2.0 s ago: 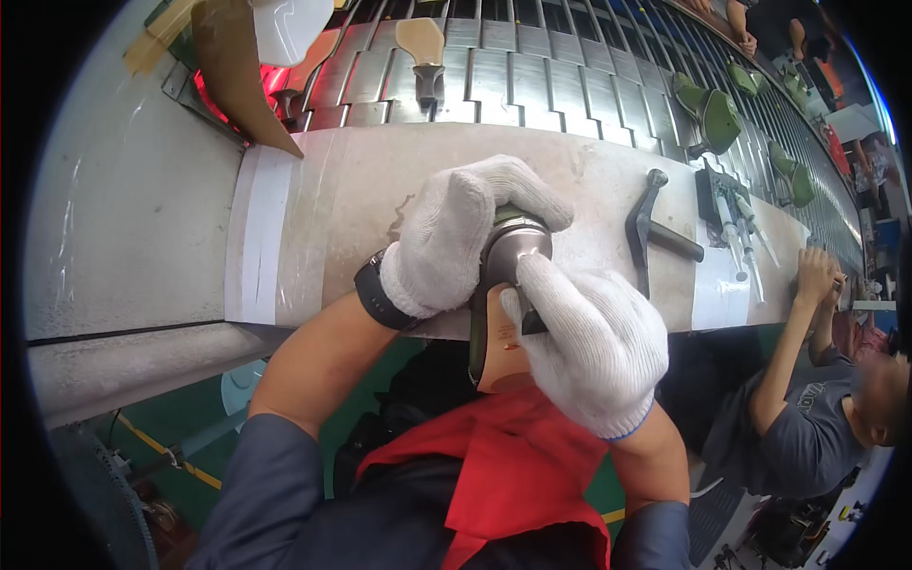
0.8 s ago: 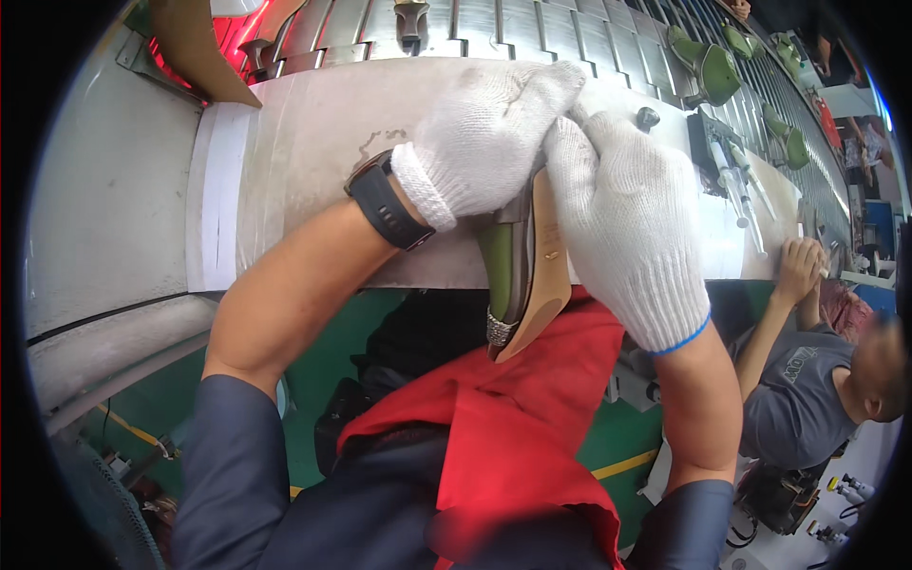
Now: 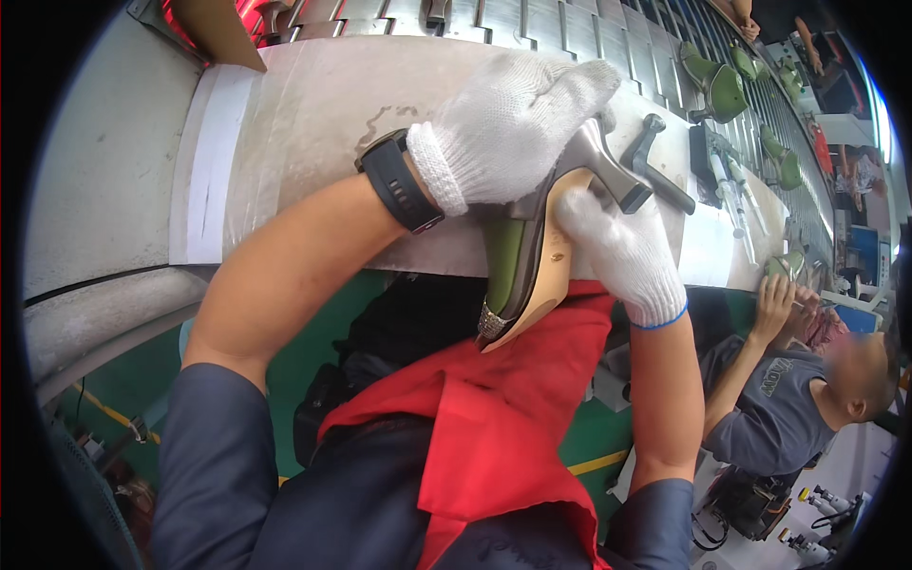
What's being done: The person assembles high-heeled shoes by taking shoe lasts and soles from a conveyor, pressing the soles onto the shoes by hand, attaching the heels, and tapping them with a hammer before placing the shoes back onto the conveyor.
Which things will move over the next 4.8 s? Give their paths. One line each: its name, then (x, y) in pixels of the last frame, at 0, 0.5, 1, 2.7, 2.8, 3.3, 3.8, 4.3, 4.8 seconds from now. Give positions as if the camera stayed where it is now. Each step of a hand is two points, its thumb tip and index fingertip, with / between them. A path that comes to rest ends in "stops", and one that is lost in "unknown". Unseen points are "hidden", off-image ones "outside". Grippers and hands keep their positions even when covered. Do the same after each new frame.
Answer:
silver high-heeled shoe on green last: (539, 239) (541, 239) (536, 241) (508, 169) (521, 167) (547, 176) (550, 182) (552, 185) (560, 185)
cobbler's hammer: (646, 162) (646, 162) (646, 162) (646, 162) (646, 162) (660, 264) (659, 250) (693, 192) (570, 303)
left hand: (599, 75)/(594, 116) (594, 75)/(592, 122) (600, 163)/(595, 114) (509, 195)/(506, 110) (513, 201)/(502, 114) (533, 212)/(591, 115) (524, 222)/(589, 122) (524, 224)/(591, 123) (533, 213)/(596, 120)
right hand: (549, 193)/(547, 168) (536, 202)/(560, 154) (533, 190)/(542, 146) (570, 186)/(580, 109) (626, 174)/(649, 129) (635, 238)/(648, 203) (621, 223)/(638, 181) (658, 157)/(651, 138) (535, 258)/(562, 219)

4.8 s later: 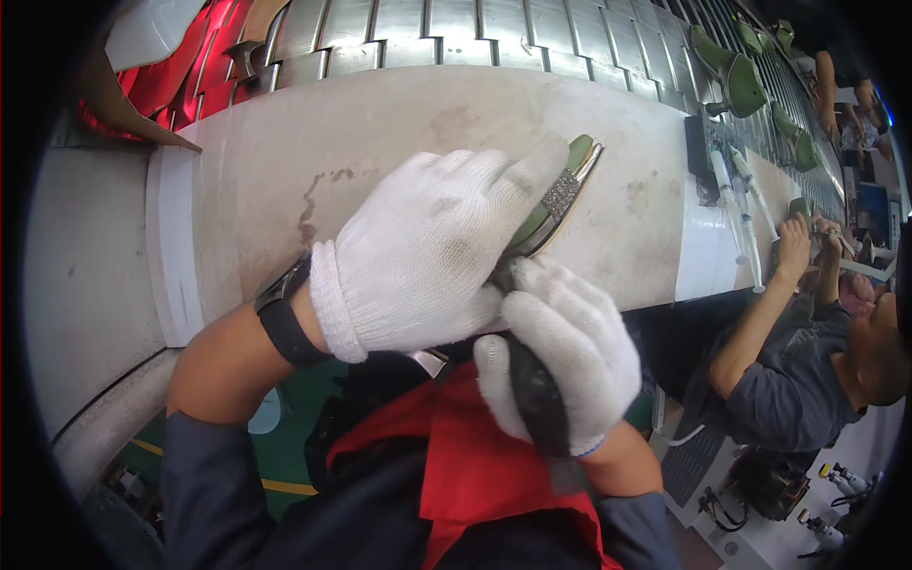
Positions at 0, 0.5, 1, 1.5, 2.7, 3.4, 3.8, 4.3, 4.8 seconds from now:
silver high-heeled shoe on green last: (520, 235) (471, 237) (486, 234) (510, 223) (525, 321) (400, 274) (403, 273) (401, 265) (403, 263)
cobbler's hammer: (533, 373) (519, 378) (505, 385) (653, 289) (765, 495) (558, 376) (555, 363) (575, 364) (549, 470)
left hand: (495, 267)/(555, 149) (484, 230)/(508, 160) (494, 230)/(519, 161) (548, 248)/(532, 170) (600, 366)/(723, 276) (449, 329)/(441, 311) (458, 331)/(445, 314) (443, 326)/(451, 315) (449, 330)/(456, 312)
right hand: (495, 326)/(513, 293) (476, 341)/(492, 305) (454, 351)/(460, 317) (603, 250)/(613, 213) (702, 554)/(750, 411) (536, 361)/(518, 334) (546, 350)/(524, 316) (544, 382)/(532, 328) (495, 463)/(493, 438)

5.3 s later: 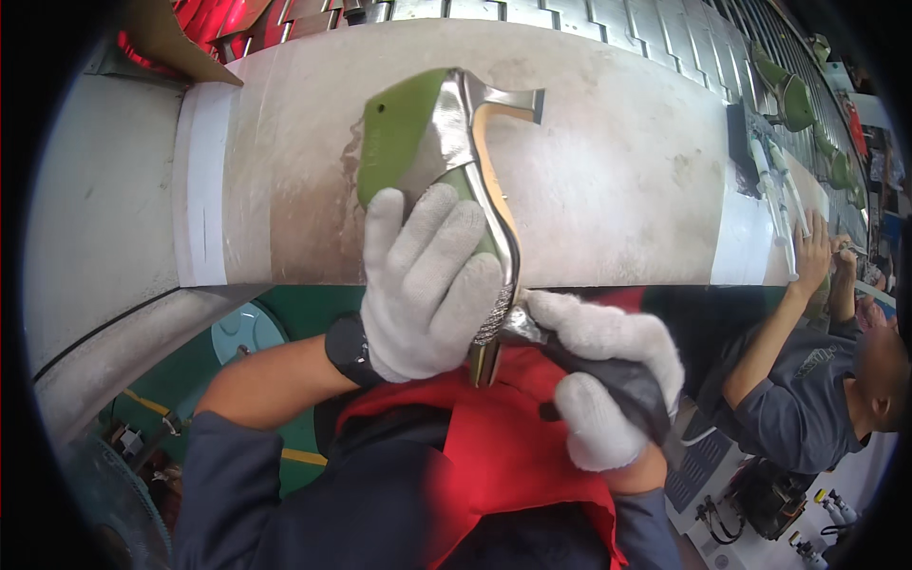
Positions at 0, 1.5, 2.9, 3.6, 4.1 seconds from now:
silver high-heeled shoe on green last: (453, 192) (468, 210) (525, 228) (556, 227) (698, 12)
cobbler's hammer: (606, 378) (596, 151) (682, 302) (700, 239) (767, 207)
left hand: (496, 273)/(498, 259) (460, 263)/(463, 93) (514, 253)/(579, 202) (545, 249)/(595, 168) (607, 135)/(590, 106)
right hand: (559, 399)/(583, 327) (636, 93)/(589, 108) (736, 262)/(707, 244) (698, 215)/(707, 165) (693, 66)/(700, 44)

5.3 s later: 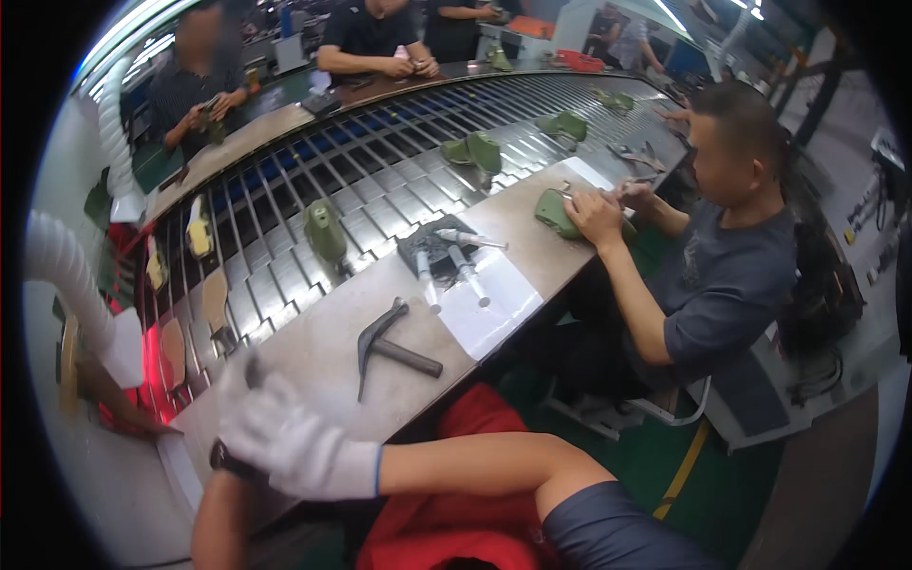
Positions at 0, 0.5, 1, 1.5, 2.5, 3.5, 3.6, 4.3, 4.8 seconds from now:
tan sole with heel: (217, 309) (242, 270) (318, 280) (320, 281) (310, 333) (385, 426) (388, 421) (240, 403) (240, 403)
shoe upper on green last with yellow glued bottom: (200, 231) (200, 231) (200, 231) (206, 210) (228, 440) (186, 448) (195, 452) (233, 441) (199, 473)
left hand: (275, 362)/(250, 340) (245, 287)/(229, 286) (250, 249)/(228, 241) (230, 225)/(193, 222) (235, 486)/(203, 472) (138, 415)/(138, 381) (142, 414)/(144, 379) (128, 365)/(210, 315) (193, 402)/(202, 352)
right hand: (289, 450)/(253, 419) (338, 338)/(336, 299) (306, 323)/(300, 302) (290, 342)/(292, 330) (315, 404)/(309, 377) (437, 451)/(430, 439) (435, 448)/(428, 436) (284, 416)/(267, 345) (280, 452)/(251, 416)

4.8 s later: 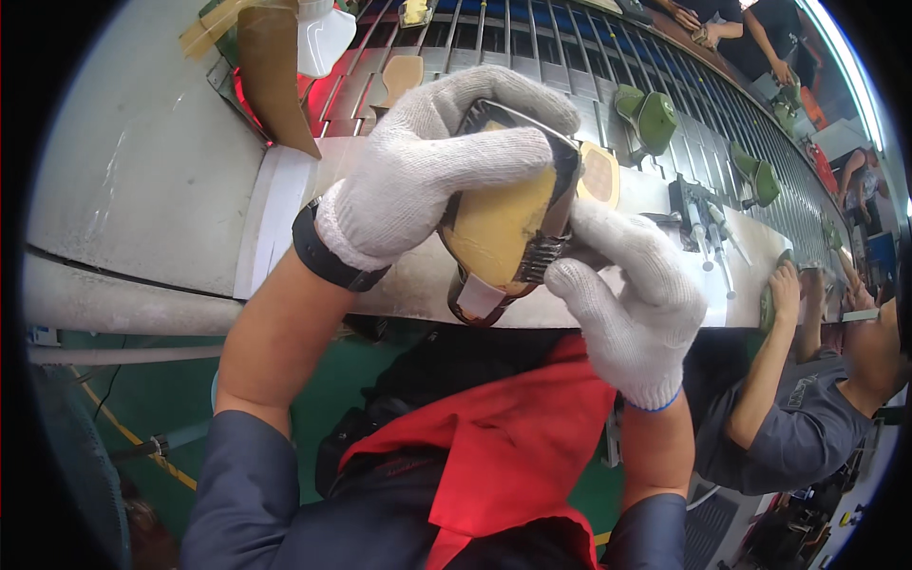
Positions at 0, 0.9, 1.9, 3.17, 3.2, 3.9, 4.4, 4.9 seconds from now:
tan sole with heel: (596, 182) (596, 182) (596, 182) (596, 182) (596, 182) (596, 182) (573, 185) (565, 266)
shoe upper on green last with yellow glued bottom: (506, 221) (498, 229) (503, 220) (497, 189) (494, 189) (479, 182) (440, 170) (425, 165)
left hand: (531, 140)/(557, 106) (551, 194)/(582, 154) (523, 183)/(525, 128) (511, 135)/(503, 94) (509, 134)/(500, 94) (491, 157)/(489, 107) (432, 79)/(452, 62) (408, 88)/(443, 75)
right hand: (551, 264)/(568, 208) (580, 277)/(574, 263) (575, 259)/(595, 235) (489, 299)/(517, 229) (487, 303)/(511, 236) (529, 220)/(532, 200) (544, 213)/(535, 224) (561, 356)/(571, 330)

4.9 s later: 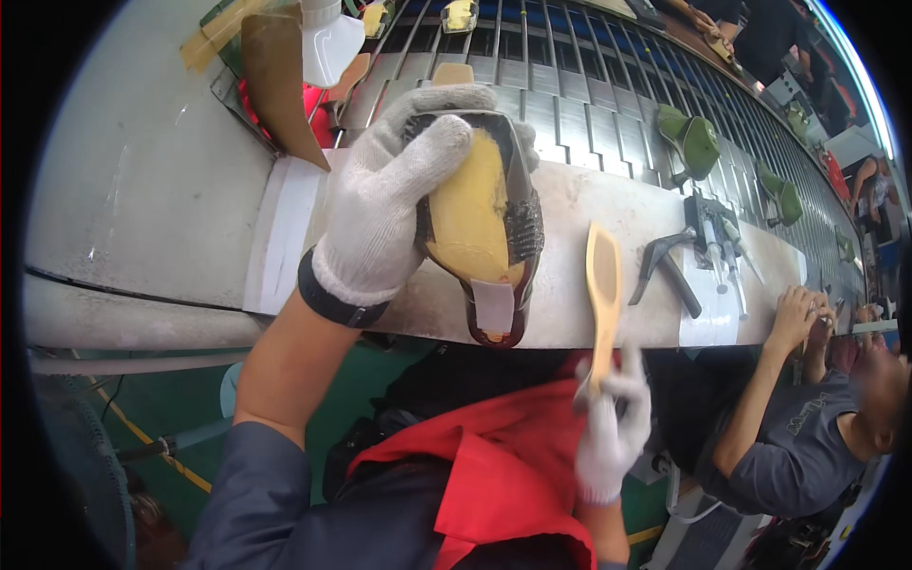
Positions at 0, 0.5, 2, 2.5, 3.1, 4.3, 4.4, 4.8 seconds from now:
tan sole with heel: (603, 299) (577, 385) (576, 338) (583, 351) (631, 311) (537, 392) (538, 402) (511, 361)
shoe upper on green last with yellow glued bottom: (482, 217) (543, 266) (568, 289) (586, 297) (578, 277) (528, 323) (528, 331) (526, 315)
left hand: (451, 107)/(487, 89) (552, 197)/(576, 162) (590, 394)/(607, 229) (606, 311)/(621, 238) (638, 160)/(668, 174) (571, 352)/(550, 299) (566, 360)/(544, 312) (512, 289)/(495, 238)
right hand: (595, 392)/(606, 365) (560, 409)/(528, 383) (568, 377)/(534, 380) (572, 376)/(531, 371) (657, 315)/(604, 281) (519, 408)/(506, 414) (511, 415)/(503, 418) (488, 399)/(491, 376)

